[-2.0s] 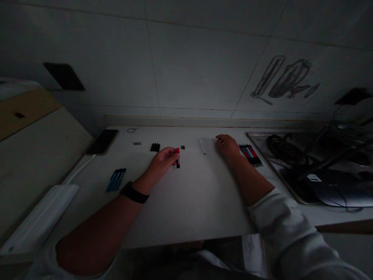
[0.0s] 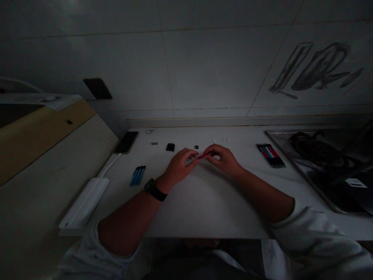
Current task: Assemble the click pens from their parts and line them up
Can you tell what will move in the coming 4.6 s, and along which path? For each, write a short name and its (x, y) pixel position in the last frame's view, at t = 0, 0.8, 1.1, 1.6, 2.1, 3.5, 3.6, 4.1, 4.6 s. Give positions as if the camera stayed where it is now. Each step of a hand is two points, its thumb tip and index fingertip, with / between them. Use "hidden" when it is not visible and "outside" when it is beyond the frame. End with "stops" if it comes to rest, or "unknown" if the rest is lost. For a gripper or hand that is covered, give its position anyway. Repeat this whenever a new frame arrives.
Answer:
red pen barrel: (199, 157) (208, 174) stops
black pen grip section: hidden hidden hidden hidden hidden (195, 142) (198, 144) (201, 151) (198, 153)
left hand: (198, 161)/(198, 156) (179, 148)/(179, 141) (162, 144)/(161, 137) (157, 149)/(158, 144) (168, 138)/(166, 139) (171, 139)/(169, 140) (177, 143)/(175, 142) (189, 153)/(187, 152) (193, 156)/(190, 154)
right hand: (205, 157)/(204, 155) (206, 165)/(204, 165) (207, 166)/(207, 168) (207, 160)/(206, 161) (201, 156)/(197, 155) (195, 145)/(193, 142) (199, 147)/(198, 145) (203, 153)/(201, 150) (201, 155)/(200, 153)

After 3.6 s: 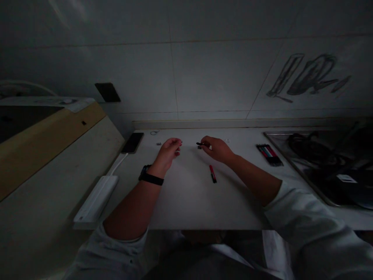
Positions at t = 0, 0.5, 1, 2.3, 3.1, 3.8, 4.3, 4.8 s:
black pen grip section: (201, 144) (204, 150) (202, 152) (204, 162) (202, 151) stops
left hand: (182, 143)/(180, 142) (193, 152)/(191, 151) (197, 154)/(194, 153) stops
right hand: (203, 147)/(201, 145) (206, 153)/(204, 150) (205, 154)/(204, 152) (203, 163)/(200, 162) (204, 153)/(207, 151) (204, 155)/(203, 153) stops

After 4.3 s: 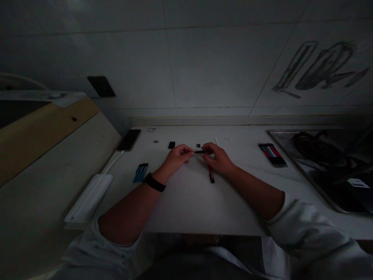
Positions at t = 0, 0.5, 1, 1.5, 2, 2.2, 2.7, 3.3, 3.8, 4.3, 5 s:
black pen grip section: (199, 152) (199, 152) (199, 152) (199, 153) (199, 153) (199, 153) (192, 148) (193, 149) (192, 148) (194, 150) (198, 155)
right hand: (202, 155)/(202, 150) (203, 154)/(202, 153) (203, 155)/(202, 151) (203, 156)/(202, 153) (203, 155)/(202, 154) (203, 156)/(202, 153) (206, 148)/(203, 145) (204, 146)/(201, 144) (204, 147)/(200, 146) (208, 145)/(205, 144) (206, 152)/(207, 151)

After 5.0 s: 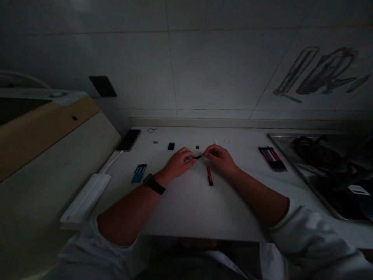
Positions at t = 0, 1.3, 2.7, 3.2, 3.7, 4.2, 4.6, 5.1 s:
red pen barrel: (210, 176) (210, 176) (210, 176) (210, 176) (210, 176) (214, 181) (211, 152) (214, 149)
black pen grip section: (198, 157) (197, 154) (197, 158) (193, 153) (193, 152) (188, 146) stops
white ink refill: hidden (220, 152) (205, 158) (205, 151) (205, 151) (197, 142) (198, 142) (200, 144)
left hand: (195, 161)/(195, 160) (194, 157)/(194, 157) (194, 160)/(195, 159) (191, 155)/(191, 153) (190, 154)/(190, 153) (186, 150)/(185, 148) stops
right hand: (205, 154)/(206, 154) (226, 156)/(223, 157) (206, 158)/(202, 157) (212, 152)/(209, 149) (209, 154)/(209, 147) (205, 172)/(211, 174) (211, 150)/(211, 153) (214, 147)/(215, 148)

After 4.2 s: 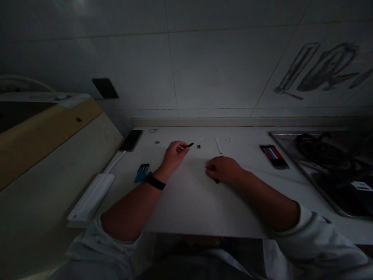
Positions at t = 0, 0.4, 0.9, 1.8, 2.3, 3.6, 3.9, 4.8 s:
red pen barrel: (216, 179) (212, 151) (215, 147) (217, 148) (215, 151) (209, 157) stops
black pen grip section: (189, 145) (190, 145) (192, 146) (193, 149) (193, 150) (199, 157) stops
white ink refill: (198, 141) (199, 141) (201, 142) (203, 149) (203, 150) hidden hidden hidden
left hand: (188, 149)/(186, 147) (188, 149)/(187, 147) (189, 150)/(188, 148) (190, 152)/(190, 150) (190, 153)/(191, 150) (196, 156)/(194, 163) (196, 158)/(196, 157) (197, 159)/(196, 155)
right hand: (207, 171)/(213, 172) (212, 149)/(213, 152) (215, 146)/(216, 147) (215, 149)/(211, 149) (214, 151)/(211, 150) (208, 157)/(205, 156) stops

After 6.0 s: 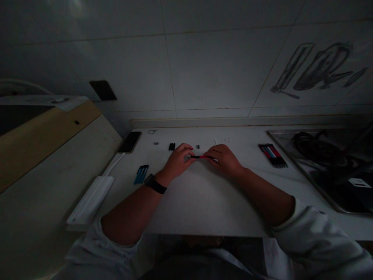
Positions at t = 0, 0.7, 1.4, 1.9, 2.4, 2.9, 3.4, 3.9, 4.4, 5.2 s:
red pen barrel: (208, 157) (208, 157) (227, 136) (260, 132) (250, 151) (254, 152) (259, 152) (261, 151) stops
black pen grip section: (196, 157) (197, 157) (221, 146) (259, 145) (257, 161) (260, 162) (265, 161) (267, 162) stops
right hand: (206, 158)/(203, 157) (206, 159)/(204, 157) (226, 137)/(228, 135) (258, 131)/(259, 124) (247, 150)/(249, 148) (253, 150)/(249, 145) (257, 149)/(255, 145) (259, 148)/(256, 145) (260, 149)/(257, 146) (214, 157)/(209, 155)

